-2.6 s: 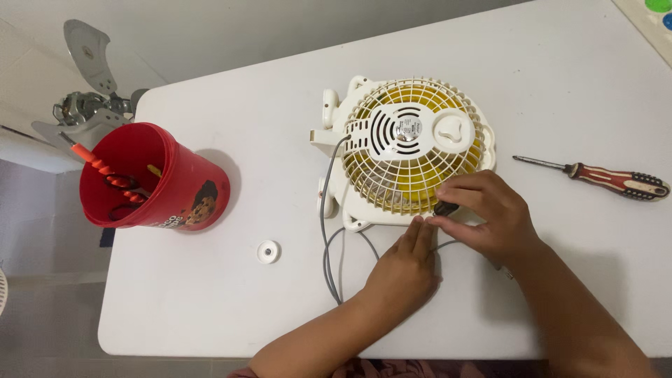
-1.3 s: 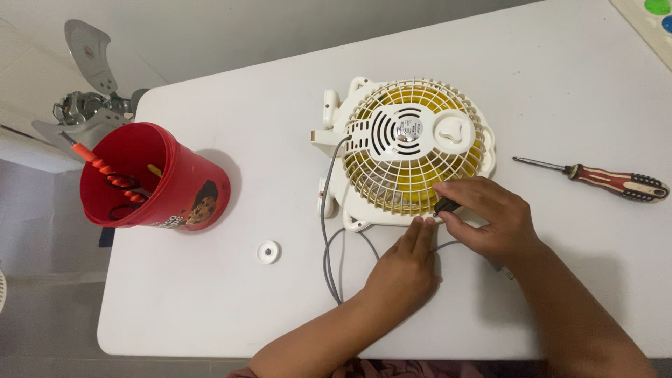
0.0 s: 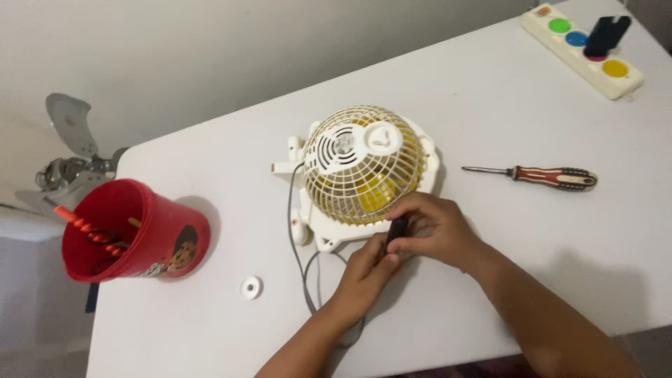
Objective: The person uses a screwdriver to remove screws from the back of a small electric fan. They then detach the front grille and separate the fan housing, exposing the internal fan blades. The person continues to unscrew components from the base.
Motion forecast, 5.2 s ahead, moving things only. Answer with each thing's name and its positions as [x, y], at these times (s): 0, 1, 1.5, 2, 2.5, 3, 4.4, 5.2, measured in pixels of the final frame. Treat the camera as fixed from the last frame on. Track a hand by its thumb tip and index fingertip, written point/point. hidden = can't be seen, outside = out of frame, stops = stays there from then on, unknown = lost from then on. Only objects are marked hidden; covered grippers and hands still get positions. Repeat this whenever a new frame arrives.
small black and yellow screwdriver: [397, 230] [428, 275] [430, 276] [427, 282] stops
flag-patterned screwdriver: [533, 175] [551, 136] [597, 119] [497, 161] [467, 180] [464, 183] [464, 193] [463, 189]
left hand: [399, 258]/[402, 246] [416, 288]/[415, 271] [415, 288]/[416, 270] [407, 281]/[404, 253] [404, 280]/[391, 253] [404, 282]/[390, 254] [403, 280]/[389, 254] [384, 257]/[370, 229]
right hand: [392, 247]/[391, 216] [562, 155]/[581, 132] [610, 155]/[604, 154] [474, 166]/[498, 137] [438, 191]/[457, 165] [433, 194]/[452, 168] [432, 203]/[451, 171] [439, 197]/[458, 170]

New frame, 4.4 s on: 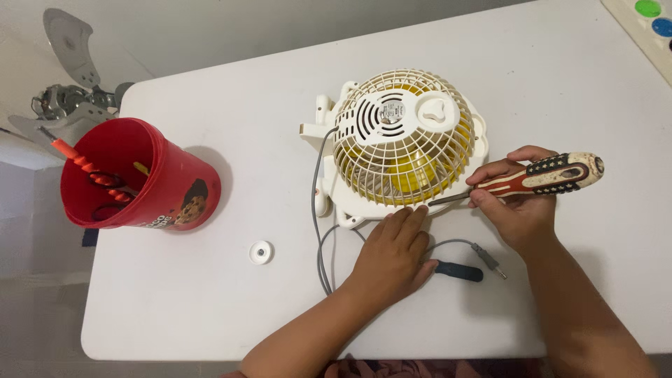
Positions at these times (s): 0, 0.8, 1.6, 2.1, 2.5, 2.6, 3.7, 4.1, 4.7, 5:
flag-patterned screwdriver: [520, 182] [519, 178] [496, 185] [521, 172] [508, 177] [504, 180] [492, 190] [492, 191] [578, 163] outside
small metal screw: hidden [415, 215] [394, 236] [218, 254] [216, 266] [225, 266] [246, 260] [247, 261] hidden hidden
left hand: [433, 267]/[422, 238] [421, 241]/[409, 209] [390, 246]/[389, 238] [240, 244]/[222, 233] [234, 252]/[226, 244] [243, 254]/[236, 245] [248, 260]/[240, 241] [251, 260]/[242, 242] [257, 249]/[246, 233] [315, 259]/[305, 240]
right hand: [477, 188]/[509, 156] [489, 183]/[517, 155] [479, 189]/[492, 160] [507, 175]/[517, 160] [525, 177]/[515, 174] [516, 178]/[507, 175] [504, 193]/[502, 184] [507, 194]/[506, 182] [583, 154]/[587, 149] outside

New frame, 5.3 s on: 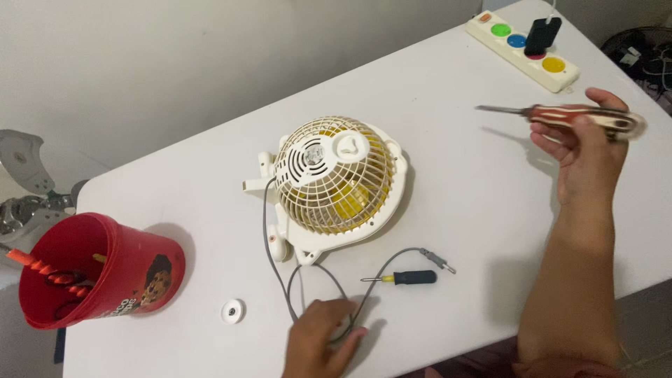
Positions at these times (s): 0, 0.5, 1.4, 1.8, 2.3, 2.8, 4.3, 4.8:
small black and yellow screwdriver: [402, 277] [402, 277] [400, 267] [396, 262] [428, 159] [427, 161] [328, 197] [355, 186]
flag-patterned screwdriver: [562, 117] [511, 130] [458, 167] stops
white fan body with yellow blades: [335, 183] [335, 183] [335, 183] [335, 183] [338, 187] [337, 185] [250, 163] [236, 162]
yellow and blue cartoon fan front cover: hidden hidden hidden hidden hidden hidden [271, 177] [244, 191]
left hand: [363, 334]/[354, 307] [402, 310]/[395, 277] [375, 291]/[379, 277] [369, 318]/[354, 289] [269, 203]/[243, 177] [269, 197]/[253, 176] [262, 190]/[270, 185] [223, 225]/[223, 193]
right hand: [576, 118]/[587, 90] [512, 141]/[534, 124] [435, 250]/[412, 224] [397, 262]/[384, 253] [406, 177]/[401, 173] [400, 181]/[403, 176] [277, 179]/[303, 174] [302, 165]/[327, 160]

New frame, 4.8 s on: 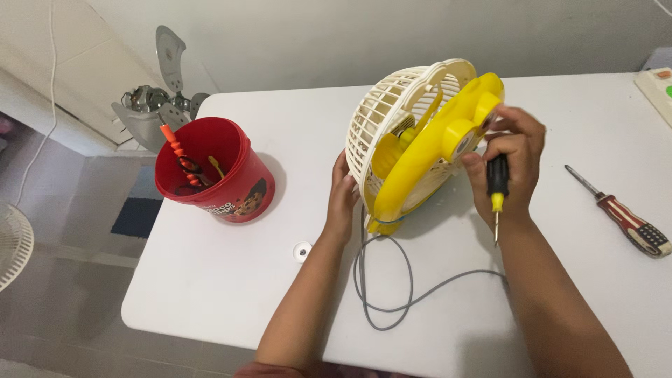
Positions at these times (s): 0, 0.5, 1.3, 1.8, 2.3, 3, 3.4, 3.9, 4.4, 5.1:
small black and yellow screwdriver: [498, 190] [505, 147] [544, 169] [567, 187] [551, 216] [603, 213] [593, 220] stops
white fan body with yellow blades: [386, 126] [373, 129] [432, 164] [443, 169] stops
yellow and blue cartoon fan front cover: [433, 152] [421, 149] [437, 162] [448, 167] [454, 163] [454, 163] [454, 163] [445, 162] stops
left hand: [352, 177]/[349, 149] [393, 208]/[339, 151] [368, 151]/[386, 157] [371, 161]/[377, 160] [397, 284]/[376, 251] [405, 310]/[410, 291] [395, 252]/[378, 222] [393, 250]/[387, 227] stops
right hand: [465, 151]/[488, 155] [469, 142]/[478, 108] [506, 167]/[512, 147] [529, 177]/[527, 163] [541, 224]/[557, 215] [590, 217]/[609, 204] [505, 246]/[518, 212] [507, 250]/[511, 221] [509, 252]/[513, 223] [513, 252]/[515, 222]

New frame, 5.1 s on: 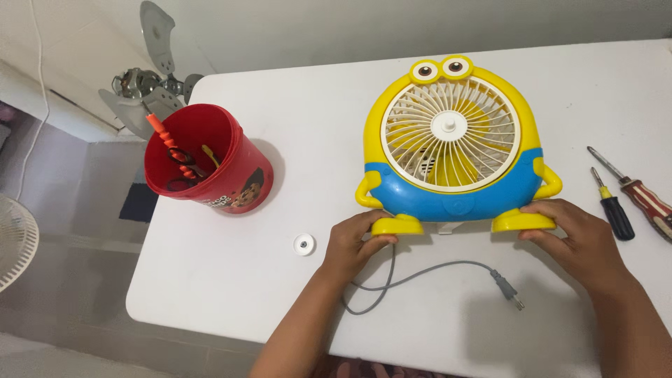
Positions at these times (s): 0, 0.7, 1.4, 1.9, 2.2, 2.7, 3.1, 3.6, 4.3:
yellow and blue cartoon fan front cover: [453, 145] [457, 142] [471, 143] [511, 107] [614, 68] outside outside outside outside
left hand: [398, 241]/[389, 213] [400, 239]/[390, 213] [406, 237]/[392, 212] [442, 218]/[434, 183] [647, 199]/outside outside outside [499, 352]/[520, 321] [428, 235]/[437, 225]
right hand: [524, 238]/[529, 206] [524, 238]/[528, 208] [530, 232]/[542, 203] [546, 220]/[578, 196] [574, 201]/[624, 165] outside outside outside [632, 242]/[656, 222]

